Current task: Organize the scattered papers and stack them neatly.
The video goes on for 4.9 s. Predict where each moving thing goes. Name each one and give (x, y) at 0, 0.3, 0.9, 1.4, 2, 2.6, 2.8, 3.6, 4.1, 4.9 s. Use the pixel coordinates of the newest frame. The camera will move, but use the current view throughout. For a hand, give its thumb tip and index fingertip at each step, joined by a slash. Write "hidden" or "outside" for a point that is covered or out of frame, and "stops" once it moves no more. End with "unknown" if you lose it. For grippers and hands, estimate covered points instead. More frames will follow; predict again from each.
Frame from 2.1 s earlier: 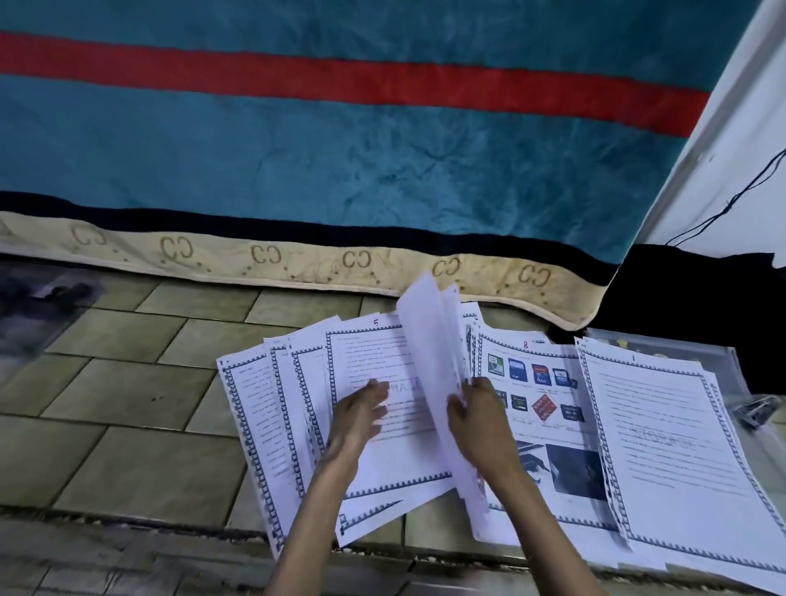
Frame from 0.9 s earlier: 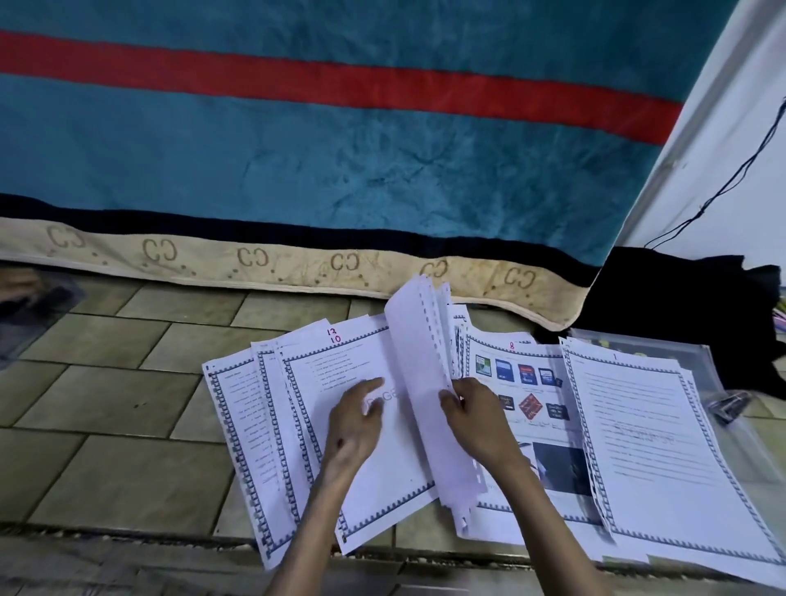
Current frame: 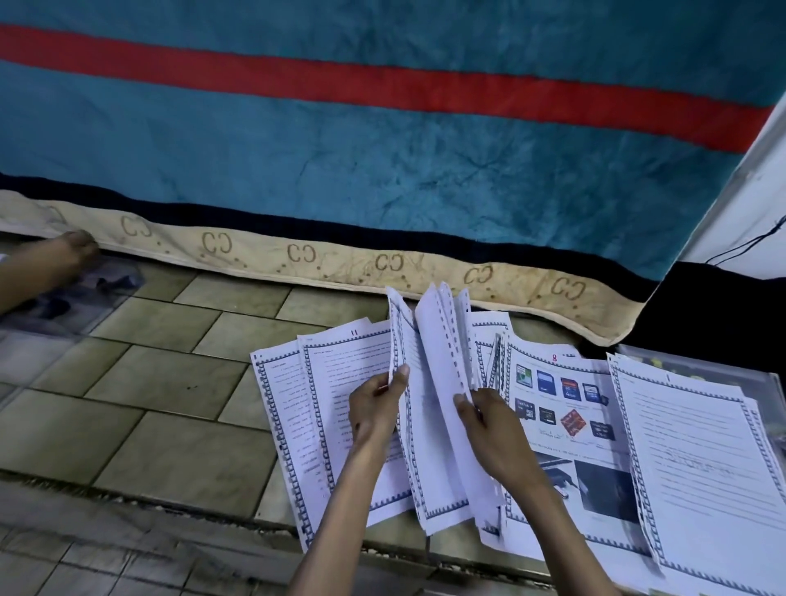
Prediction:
text sheets with page 1 on top: (705, 473) (705, 473) (705, 473) (705, 473) (705, 473) (705, 473) (705, 473) (773, 488) (689, 463) (750, 488)
text sheet numbered 3: (289, 424) (289, 424) (289, 424) (296, 443) (294, 417) (261, 328) (459, 297) (694, 438) (671, 420) hidden
sheet 15 with blue pictures: hidden (431, 407) (404, 404) (382, 402) stops
text sheet numbered 11: (346, 412) (346, 412) (380, 402) (350, 401) stops
text sheet numbered 10: (420, 415) (402, 407) hidden hidden hidden hidden hidden hidden hidden hidden
left hand: (410, 366)/(404, 386) (389, 369)/(417, 383) (360, 338)/(390, 369) (290, 406)/(267, 390) (294, 374)/(296, 380) (232, 302)/(238, 282) (345, 259)/(362, 245) (555, 401)/(536, 382) (599, 389)/(606, 414) (521, 399)/(484, 377)
right hand: (458, 393)/(467, 422) (414, 418)/(433, 401) (424, 412)/(424, 422) (369, 447)/(372, 401) (364, 446)/(364, 399) (363, 432)/(366, 396) (450, 403)/(445, 391) (728, 442)/(759, 461) (642, 409)/(632, 440) (656, 434)/(649, 425)

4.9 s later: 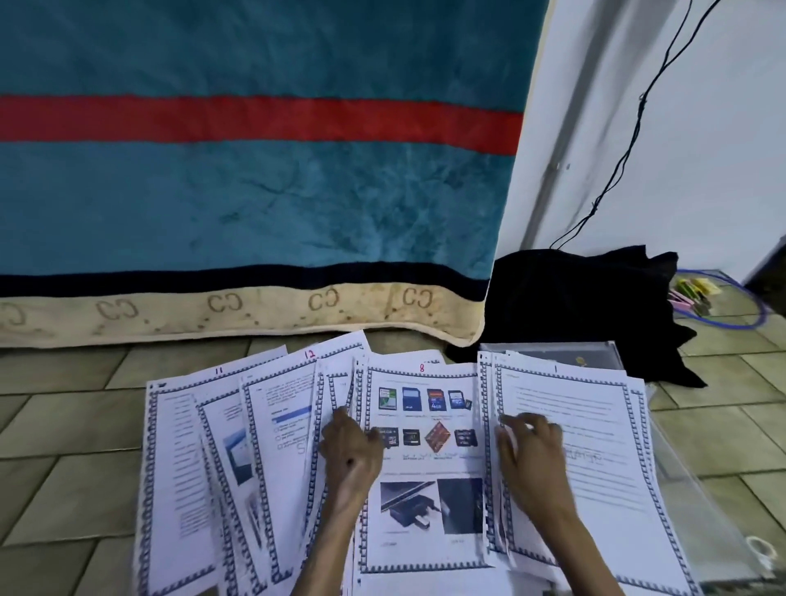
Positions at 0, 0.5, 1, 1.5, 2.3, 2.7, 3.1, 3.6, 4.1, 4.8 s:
text sheets with page 1 on top: (580, 467) (581, 469) (581, 469) (581, 469) (581, 469) (581, 469) (581, 469) (581, 469) (566, 470) (443, 473)
sheet 4 with hard drive picture: hidden hidden hidden hidden (400, 463) (356, 457) (237, 430) (332, 395) (406, 467) hidden
sheet 8 with memory card pictures: (427, 465) (429, 466) (481, 458) (452, 453) (466, 457) (415, 471) (390, 478) (435, 498) stops
text sheet numbered 6: hidden hidden (408, 464) (436, 459) (468, 459) (423, 458) hidden hidden hidden hidden
sheet with flash drive pictures: hidden hidden hidden (400, 457) (464, 459) (417, 458) hidden hidden hidden hidden
left hand: (374, 425)/(341, 408) (399, 404)/(405, 421) (370, 419)/(375, 415) (390, 404)/(403, 412) (364, 409)/(354, 398) (313, 409)/(308, 410) (166, 381)/(163, 384) (256, 331)/(258, 324) (359, 412)/(362, 406) (393, 436)/(385, 408)
right hand: (502, 431)/(500, 421) (384, 427)/(407, 407) (495, 424)/(490, 377) (424, 425)/(428, 428) (473, 420)/(483, 368) (420, 424)/(450, 367) (399, 433)/(403, 414) (489, 445)/(521, 408) (546, 429)/(535, 438) (501, 419)/(512, 408)

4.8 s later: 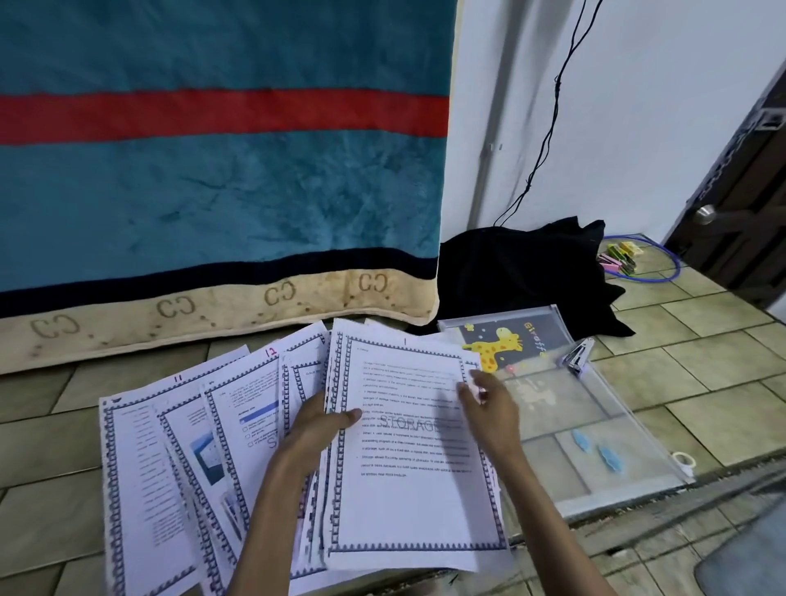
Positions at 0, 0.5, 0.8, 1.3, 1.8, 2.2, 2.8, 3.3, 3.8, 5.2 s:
text sheets with page 1 on top: (411, 440) (527, 412) (545, 419) stops
sheet 8 with memory card pictures: (383, 428) (383, 428) (383, 428) (374, 419) (394, 417) (425, 423) (414, 421) (424, 421) (420, 429) (405, 425)
sheet 12 with blue bar graphic: (252, 436) (252, 436) (252, 436) (252, 436) (252, 436) (252, 436) (252, 436) (252, 436) (252, 436) (302, 438)
sheet with flash drive pictures: hidden hidden hidden hidden (367, 432) (369, 434) (377, 427) (421, 425) hidden hidden
sheet 9 with blue screenshot: hidden hidden hidden hidden hidden hidden (337, 398) (372, 451) (418, 435) hidden
text sheet numbered 7: hidden hidden hidden hidden hidden hidden hidden (303, 402) (303, 402) (345, 443)
left hand: (361, 414)/(352, 390) (432, 397)/(429, 374) (335, 411)/(315, 392) (329, 410)/(331, 405) (344, 416)/(350, 410) (330, 419)/(330, 411) (364, 402)/(378, 401) (321, 397)/(303, 406) (320, 398)/(298, 394) (279, 405)/(294, 395)
right hand: (460, 385)/(470, 374) (563, 393)/(567, 385) (587, 396)/(615, 376) (384, 409)/(381, 400) (394, 405)/(397, 380) (440, 381)/(451, 358) (403, 370)/(402, 385) (419, 391)/(412, 401) (415, 385)/(426, 410) (324, 415)/(334, 413)

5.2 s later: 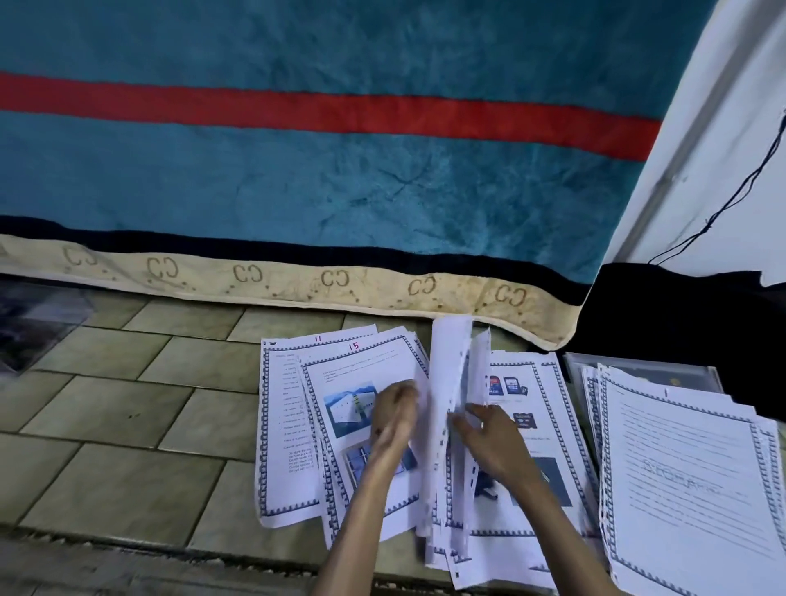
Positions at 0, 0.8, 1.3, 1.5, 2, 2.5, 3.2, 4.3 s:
text sheet numbered 5: hidden hidden hidden hidden hidden (376, 433) (366, 433) (433, 319)
sheet 15 with blue pictures: (366, 433) (347, 437) (348, 432) (348, 421) (382, 417) (432, 407) (417, 407) hidden
sheet 12 with blue bar graphic: (445, 424) (396, 359) (396, 359) (396, 359) (396, 359) hidden hidden hidden
left hand: (410, 387)/(424, 382) (332, 400)/(318, 398) (333, 388)/(345, 395) (319, 374)/(360, 382) (362, 373)/(391, 375) (346, 386)/(346, 384) (349, 399)/(310, 401) (387, 261)/(415, 278)
right hand: (451, 409)/(455, 410) (364, 448)/(365, 442) (364, 426)/(386, 397) (325, 419)/(362, 383) (361, 417)/(387, 379) (460, 394)/(446, 399) (435, 388)/(448, 345) (497, 408)/(507, 390)

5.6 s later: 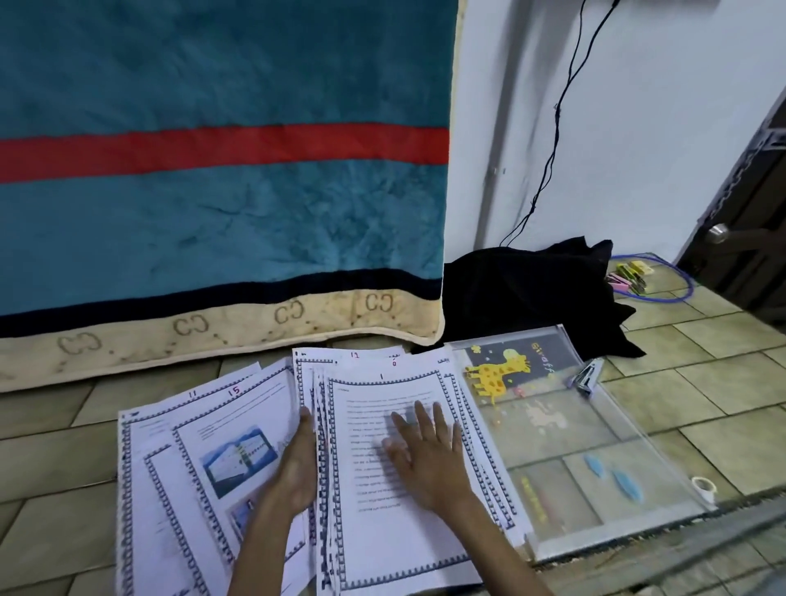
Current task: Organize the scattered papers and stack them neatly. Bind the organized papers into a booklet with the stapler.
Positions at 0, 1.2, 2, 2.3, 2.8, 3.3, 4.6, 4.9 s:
small purple stapler: (587, 376) (587, 376) (587, 376) (587, 376) (587, 376) (587, 376) (587, 376) (574, 363)
text sheets with page 1 on top: (405, 473) (401, 375) (406, 374) (403, 372) (404, 376) (401, 383) (420, 456) (422, 458)
left hand: (314, 407)/(352, 421) (357, 385)/(354, 374) (372, 398)/(356, 384) (376, 414)/(357, 401) (382, 425)/(360, 415) (384, 436)/(362, 431) (417, 336)/(419, 345) (421, 339)/(421, 346)
right hand: (394, 443)/(397, 406) (443, 392)/(441, 360) (432, 402)/(436, 381) (433, 410)/(437, 385) (428, 412)/(433, 386) (433, 395)/(434, 385) (528, 346)/(540, 357) (569, 376)/(592, 377)

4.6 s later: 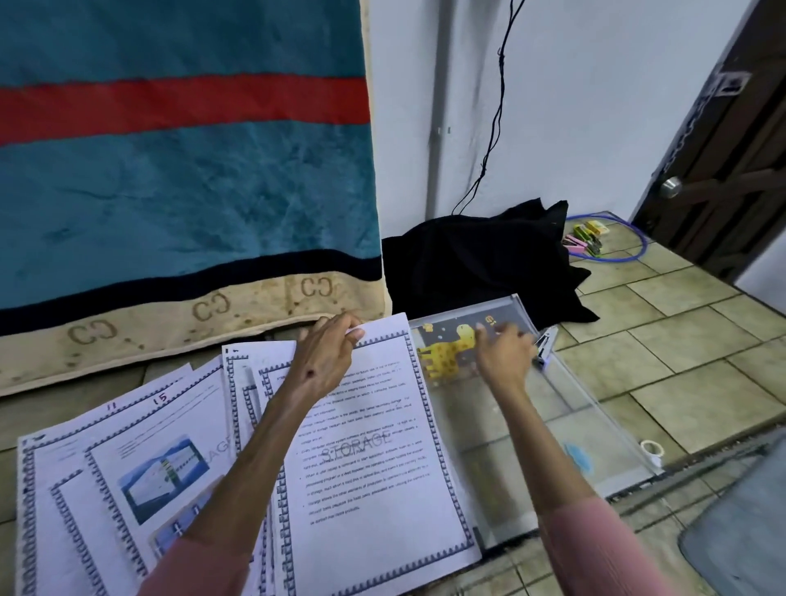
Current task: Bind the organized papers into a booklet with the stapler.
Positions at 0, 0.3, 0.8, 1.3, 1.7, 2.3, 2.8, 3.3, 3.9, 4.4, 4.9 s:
small purple stapler: (544, 345) (527, 336) (489, 315) (445, 315) (442, 322) (432, 327) (430, 317) (419, 308) (419, 304) (419, 300) (444, 299)
left hand: (356, 323)/(358, 332) (361, 326)/(363, 333) (362, 327)/(363, 335) (359, 323)/(361, 332) (363, 324)/(365, 330) (361, 324)/(365, 331) (365, 325)/(367, 332) (364, 324)/(367, 330) (365, 325)/(368, 328) (368, 325)/(371, 330) (300, 384)/(288, 374)
right hand: (478, 323)/(492, 332) (524, 348)/(547, 347) (480, 283)/(479, 290) (452, 289)/(439, 309) (456, 301)/(455, 295) (450, 309)/(440, 329) (444, 291)/(430, 308) (432, 277)/(421, 308) (436, 273)/(421, 300) (430, 270)/(420, 292) (459, 273)/(440, 293)

